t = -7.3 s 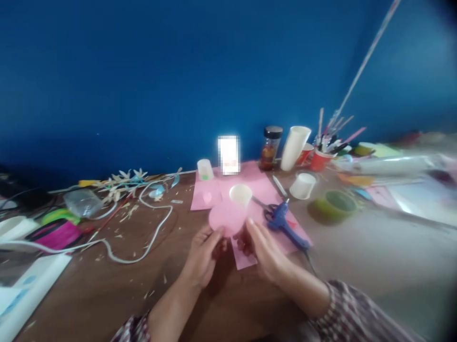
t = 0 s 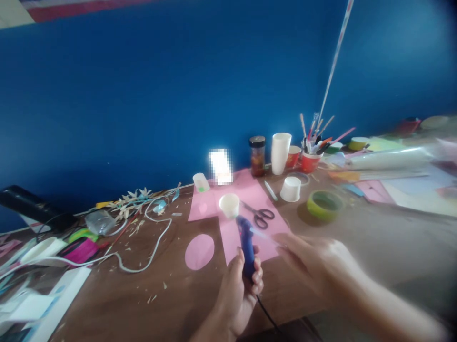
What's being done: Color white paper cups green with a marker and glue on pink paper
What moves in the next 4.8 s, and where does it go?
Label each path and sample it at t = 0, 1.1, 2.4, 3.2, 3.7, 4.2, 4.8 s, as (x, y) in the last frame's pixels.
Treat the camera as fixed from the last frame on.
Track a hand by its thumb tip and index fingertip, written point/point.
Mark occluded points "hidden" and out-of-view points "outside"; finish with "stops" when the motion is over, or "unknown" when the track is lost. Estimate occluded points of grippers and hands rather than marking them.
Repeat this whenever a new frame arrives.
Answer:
blue hot glue gun: (246, 243) (248, 241) (283, 233) (309, 232) (306, 234) stops
translucent glue stick: (275, 241) (284, 251) (317, 252) (346, 256) (340, 252) stops
left hand: (244, 247)/(257, 250) (252, 258)/(260, 262) (282, 248)/(282, 262) (311, 242)/(312, 259) (305, 243)/(313, 258) (305, 243)/(312, 261) (307, 244)/(313, 262)
right hand: (284, 245)/(278, 246) (285, 252)/(280, 255) (313, 251)/(319, 270) (342, 253)/(344, 277) (339, 252)/(335, 270) (337, 252)/(346, 279) (331, 251)/(339, 275)

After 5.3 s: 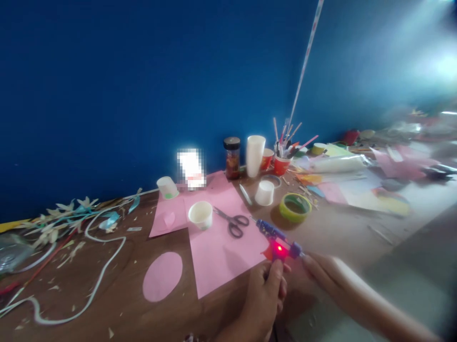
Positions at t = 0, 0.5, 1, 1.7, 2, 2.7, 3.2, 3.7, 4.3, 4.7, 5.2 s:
pink paper circle: (163, 276) (163, 276) (163, 276) (163, 276) (163, 276) (163, 276) (162, 283) (161, 273) (145, 267) (163, 259) (167, 268)
blue hot glue gun: (279, 244) (283, 243) (311, 249) (320, 244) (310, 241) (233, 264) (191, 284) (192, 279) (190, 272) (203, 255) (201, 270)
translucent glue stick: (306, 258) (330, 272) (366, 303) (396, 289) (391, 275) (286, 246) (244, 258) (242, 249) (233, 249) (244, 238) (243, 246)
black scissors: (234, 223) (234, 223) (234, 223) (239, 215) (236, 213) (231, 209) stops
left hand: (279, 255)/(284, 269) (279, 262)/(290, 273) (287, 280)/(286, 273) (238, 211)/(236, 220) (238, 200)/(240, 203) (139, 271)/(146, 264) (152, 274)/(153, 272) (149, 274)/(149, 250) (137, 265)/(135, 270) (152, 257)/(147, 253) (157, 261)/(154, 255)
right hand: (300, 259)/(307, 278) (317, 308)/(313, 298) (302, 259)/(294, 254) (319, 255)/(305, 251) (312, 251)/(305, 263) (238, 279)/(250, 296) (192, 305)/(202, 313) (195, 306)/(202, 298) (190, 289)/(198, 291) (204, 268)/(214, 286) (200, 287)/(210, 289)

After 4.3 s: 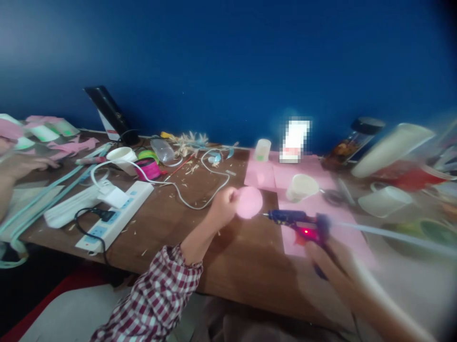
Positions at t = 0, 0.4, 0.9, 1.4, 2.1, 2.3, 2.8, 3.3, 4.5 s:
pink paper circle: (248, 202) (266, 205) (264, 213) (260, 218) (258, 221) stops
blue hot glue gun: (303, 228) (331, 222) (318, 233) (298, 237) (286, 240) (284, 240) (283, 242) (284, 238) (306, 236)
translucent glue stick: (393, 236) (435, 234) (417, 241) (387, 242) (367, 240) (364, 238) (362, 236) (365, 233) (396, 238)
left hand: (241, 198)/(239, 201) (257, 198)/(251, 193) (258, 203)/(252, 198) (248, 212)/(248, 211) (245, 216)/(244, 217) stops
right hand: (307, 242)/(303, 247) (333, 234)/(332, 254) (321, 246)/(318, 253) (306, 254)/(303, 261) (292, 252)/(287, 251) (290, 253)/(287, 250) (288, 252)/(285, 252) (288, 249)/(286, 249) (316, 252)/(313, 259)

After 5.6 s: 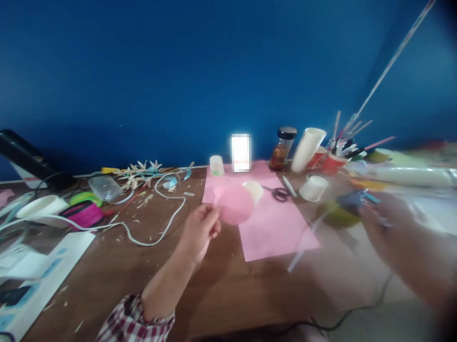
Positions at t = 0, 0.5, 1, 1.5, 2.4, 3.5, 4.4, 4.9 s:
pink paper circle: (234, 204) (247, 214) (243, 213) (244, 212) (245, 213) (243, 212) (240, 212) (238, 216)
left hand: (224, 207)/(217, 213) (242, 221)/(238, 224) (240, 221)/(241, 223) (239, 220)/(241, 223) (244, 221)/(244, 218) (252, 225)/(239, 208) (239, 217)/(239, 216) (241, 219)/(241, 215)
right hand: (359, 210)/(362, 198) (259, 218)/(267, 233) (254, 219)/(257, 226) (255, 217)/(257, 222) (252, 216)/(256, 221) (250, 219)/(253, 217) (246, 221)/(250, 218) (244, 225)/(245, 219)

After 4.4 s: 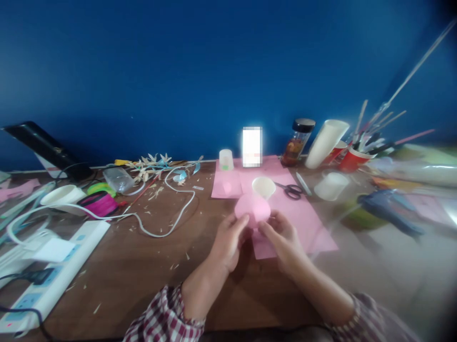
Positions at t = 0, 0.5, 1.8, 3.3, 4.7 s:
pink paper circle: (252, 209) (250, 212) (253, 213) (245, 202) (245, 186)
short white paper cup: (264, 188) (264, 188) (264, 188) (264, 188) (265, 213)
left hand: (251, 213)/(251, 213) (253, 216)/(253, 211) (243, 210)/(248, 212) (239, 206)/(233, 208) (233, 192)/(230, 191)
right hand: (259, 219)/(262, 215) (256, 223)/(257, 217) (259, 220)/(260, 217) (282, 198)/(276, 195) (279, 214)/(251, 195)

